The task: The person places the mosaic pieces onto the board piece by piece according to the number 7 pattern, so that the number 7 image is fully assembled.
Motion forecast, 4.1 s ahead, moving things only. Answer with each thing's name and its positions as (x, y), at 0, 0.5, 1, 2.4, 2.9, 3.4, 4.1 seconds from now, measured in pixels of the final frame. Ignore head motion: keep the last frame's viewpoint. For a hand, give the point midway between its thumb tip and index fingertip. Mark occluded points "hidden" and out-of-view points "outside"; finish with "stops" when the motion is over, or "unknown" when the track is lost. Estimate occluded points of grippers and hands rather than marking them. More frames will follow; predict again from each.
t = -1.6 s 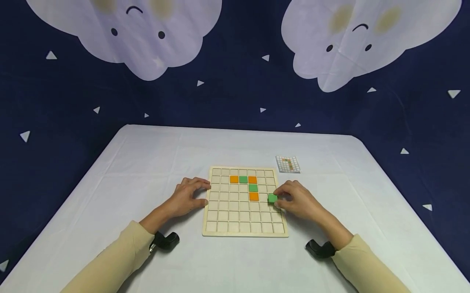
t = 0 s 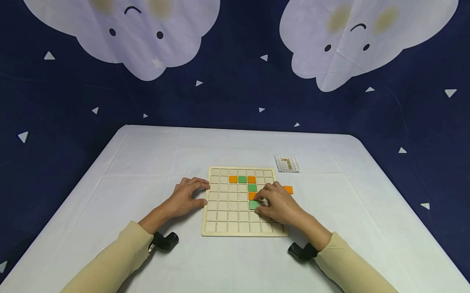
orange square mosaic tile: (288, 190) (288, 190) (288, 190) (288, 190) (283, 192) (264, 207) (255, 215)
right hand: (256, 207) (259, 203) (280, 189) (293, 191) (287, 193) (268, 209) (258, 217)

